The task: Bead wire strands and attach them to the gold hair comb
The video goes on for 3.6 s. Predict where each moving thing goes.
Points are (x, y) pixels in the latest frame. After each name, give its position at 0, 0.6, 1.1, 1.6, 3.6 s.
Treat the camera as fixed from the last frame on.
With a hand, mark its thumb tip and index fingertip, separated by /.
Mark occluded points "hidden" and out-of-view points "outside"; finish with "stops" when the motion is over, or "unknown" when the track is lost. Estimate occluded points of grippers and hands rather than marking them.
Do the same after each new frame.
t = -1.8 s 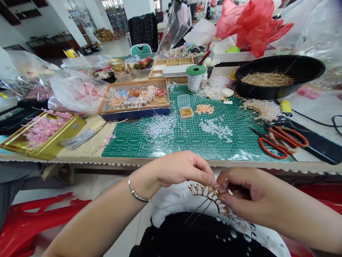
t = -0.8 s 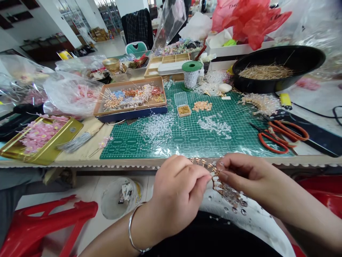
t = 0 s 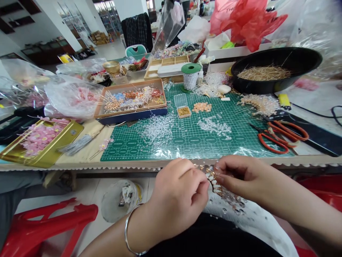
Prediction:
gold beaded hair comb: (216, 183) (218, 179) (215, 176) (222, 179) (212, 178)
left hand: (201, 182)/(205, 190) (181, 201)/(176, 207) (206, 189)/(208, 176) (222, 183)/(214, 180) (211, 182)/(224, 178)
right hand: (213, 174)/(218, 184) (218, 176)/(224, 182) (218, 175)/(221, 181) (235, 164)/(219, 171) (233, 178)/(220, 176)

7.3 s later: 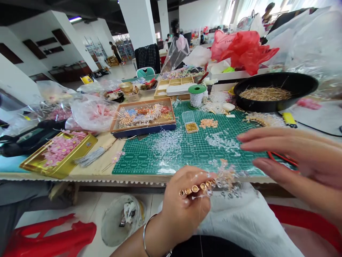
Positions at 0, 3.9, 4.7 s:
gold beaded hair comb: (213, 183) (202, 166) (198, 162)
left hand: (208, 191)/(220, 181) (201, 171)/(209, 167) (196, 166)/(202, 161)

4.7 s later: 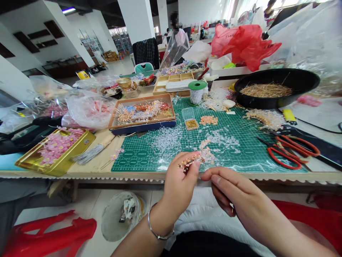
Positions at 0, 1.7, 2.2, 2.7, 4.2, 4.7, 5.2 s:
gold beaded hair comb: (199, 158) (207, 165) (210, 163) (208, 156) (217, 158) (227, 172) (230, 180)
left hand: (198, 162)/(203, 157) (201, 166)/(206, 162) (206, 168)/(211, 160) (204, 160)/(207, 155) (213, 173)/(218, 162) (217, 190)/(228, 181) (219, 196)/(227, 188)
right hand: (209, 173)/(202, 182) (212, 197)/(203, 193) (212, 162)/(210, 169) (209, 158)/(211, 162) (216, 159)/(219, 155) unknown

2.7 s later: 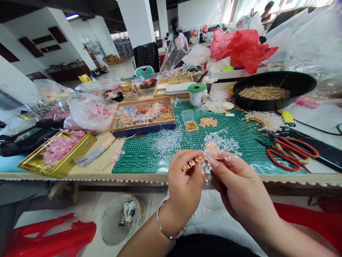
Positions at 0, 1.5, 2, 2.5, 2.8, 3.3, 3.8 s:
gold beaded hair comb: (206, 157) (215, 159) (224, 173) (226, 180) (218, 170) (212, 159) (214, 158)
left hand: (202, 161)/(205, 157) (211, 174)/(215, 163) (215, 190)/(225, 182) (216, 196)/(224, 188) (210, 181)/(218, 163) (199, 167)/(211, 152) (205, 169)/(211, 151)
right hand: (207, 159)/(209, 164) (214, 160)/(218, 156) unknown

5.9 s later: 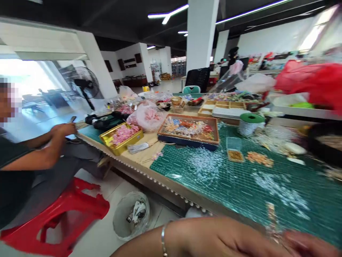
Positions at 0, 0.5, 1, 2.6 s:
gold beaded hair comb: hidden (287, 240) outside (269, 209)

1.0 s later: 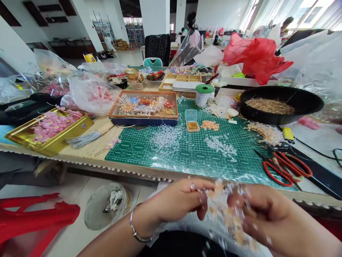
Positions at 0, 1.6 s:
gold beaded hair comb: (227, 211) (212, 171)
left hand: (211, 201)/(225, 204) (208, 182)/(205, 193)

